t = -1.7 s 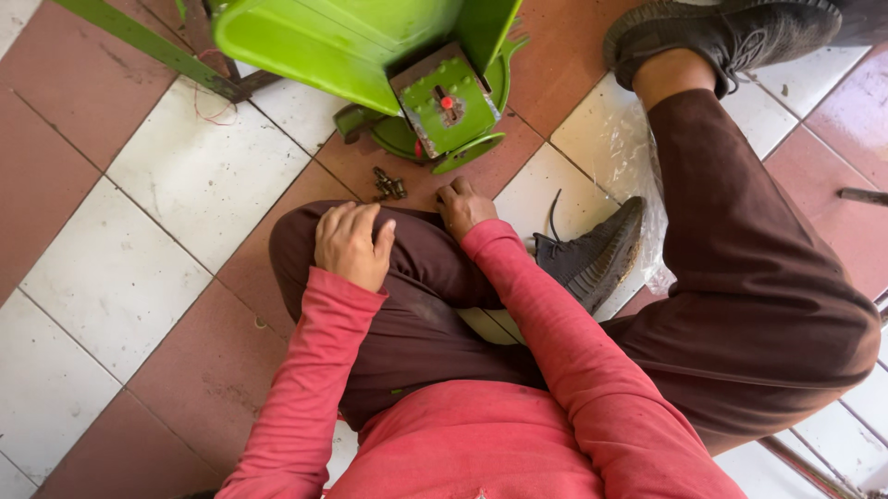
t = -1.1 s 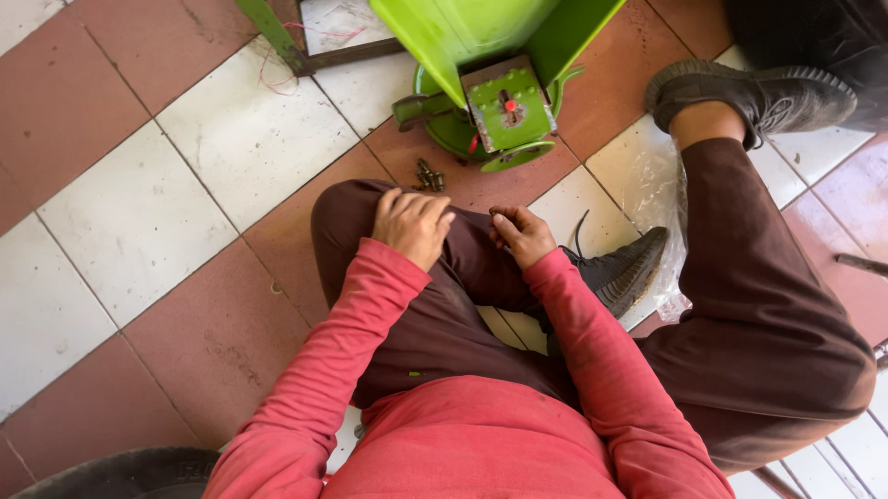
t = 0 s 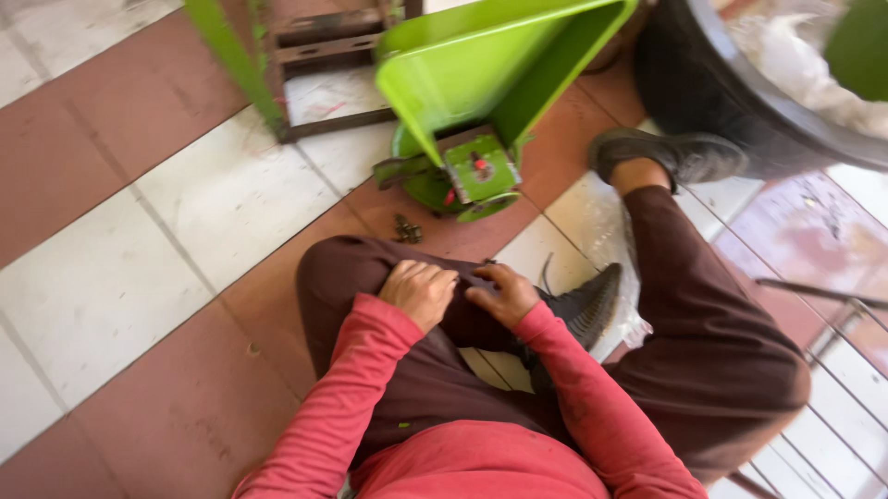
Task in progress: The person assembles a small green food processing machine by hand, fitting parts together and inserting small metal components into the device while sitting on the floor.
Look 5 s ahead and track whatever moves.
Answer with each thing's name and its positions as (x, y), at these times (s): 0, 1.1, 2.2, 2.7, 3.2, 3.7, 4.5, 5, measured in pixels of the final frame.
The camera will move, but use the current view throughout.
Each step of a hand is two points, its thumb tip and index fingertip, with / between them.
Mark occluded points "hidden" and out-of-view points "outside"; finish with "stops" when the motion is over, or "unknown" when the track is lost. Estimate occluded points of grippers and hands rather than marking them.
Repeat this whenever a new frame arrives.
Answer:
green food processing machine with hopper: (465, 118) (465, 118) (455, 106) (459, 99) (444, 87) stops
left hand: (452, 284)/(452, 273) (441, 278)/(440, 266) (452, 249)/(461, 211) (463, 242)/(474, 211) (471, 228)/(491, 200) (480, 224)/(474, 218) (481, 226)/(479, 218) (475, 233)/(474, 230)
right hand: (470, 293)/(474, 269) (453, 313)/(465, 280) (502, 178)/(507, 174) (464, 147)/(459, 135) (430, 147)/(435, 142) (481, 183)/(478, 175) (489, 222)/(485, 226) (488, 234)/(483, 225)

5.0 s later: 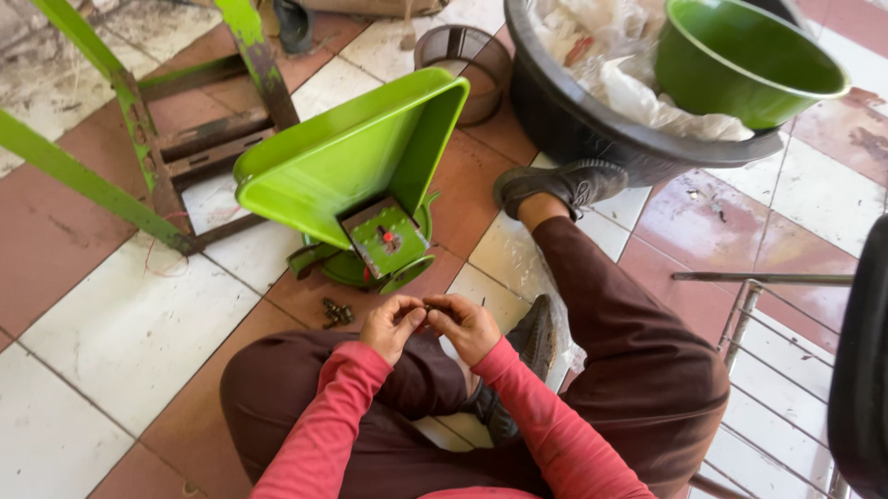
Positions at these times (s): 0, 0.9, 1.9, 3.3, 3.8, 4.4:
small dark metal bolt: (425, 308) (417, 325) (431, 321) (432, 323) (434, 325) (449, 314)
left hand: (422, 312)/(422, 308) (406, 317)/(409, 314) (425, 321)/(424, 316) (427, 324)/(426, 319) (431, 328)/(428, 322) (434, 326)/(442, 322)
right hand: (433, 314)/(428, 304) (445, 315)/(437, 311) (443, 318)/(438, 318) (434, 330)/(439, 323) (437, 331)/(439, 323) (456, 316)/(452, 317)

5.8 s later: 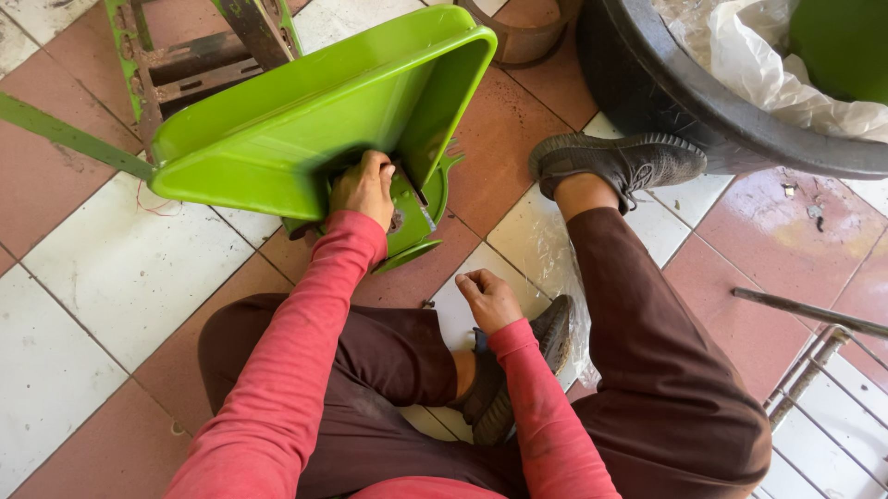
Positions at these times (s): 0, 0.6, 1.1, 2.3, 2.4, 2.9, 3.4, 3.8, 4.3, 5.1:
green food processing machine with hopper: (354, 139) (354, 139) (354, 139) (390, 171) (391, 171) (430, 189) (456, 196) (457, 189) (452, 180) (450, 187)
small dark metal bolt: (388, 168) (394, 170) (358, 252) hidden hidden hidden hidden hidden hidden hidden
left hand: (391, 166)/(385, 164) (396, 167)/(390, 165) (336, 252)/(337, 245) (333, 184)/(338, 173) (333, 186)/(337, 174) (368, 179)/(381, 196) (390, 196)/(406, 206) (410, 200)/(429, 208) (409, 201)/(429, 201) (404, 205)/(422, 203)
right hand: (461, 278)/(464, 283) (460, 272)/(464, 277) (439, 271)/(459, 247) (407, 268)/(407, 255) (407, 272)/(408, 261) (423, 294)/(427, 282) (487, 271)/(483, 259) (504, 247)/(501, 236) (485, 207)/(486, 207) (511, 193)/(502, 189)

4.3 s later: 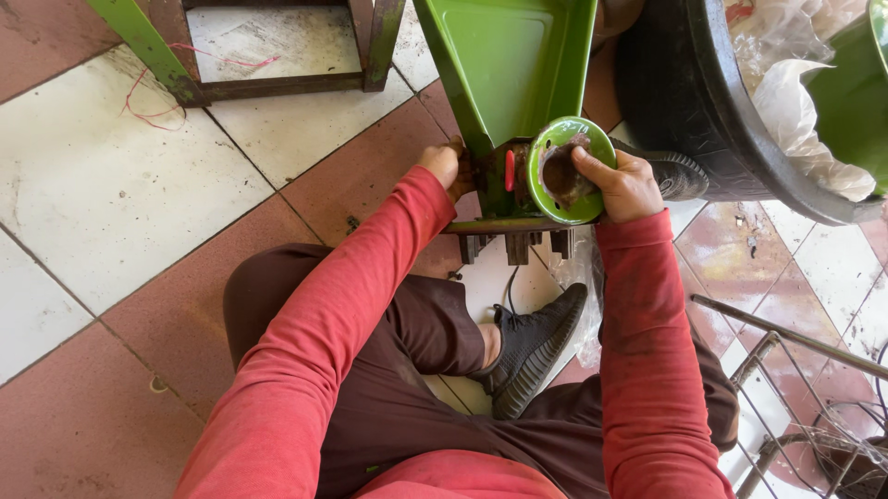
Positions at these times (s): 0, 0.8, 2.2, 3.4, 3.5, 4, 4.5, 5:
green food processing machine with hopper: (524, 125) (525, 131) (500, 147) (581, 189) (575, 182) (501, 188) (519, 196) (520, 195)
left hand: (461, 140)/(481, 145) (465, 141)/(479, 144) (363, 43)/(398, 34) (640, 259)/(583, 275) (625, 308)/(608, 282) (548, 329)/(552, 322) (558, 321)/(553, 309) (632, 369)/(627, 335)
right hand: (581, 154)/(573, 155) (600, 146)/(588, 142) (588, 191)/(605, 185) (560, 205)/(577, 203) (556, 209)/(578, 199) (565, 214)/(577, 218) (589, 226)/(600, 241) (573, 247)/(575, 262)

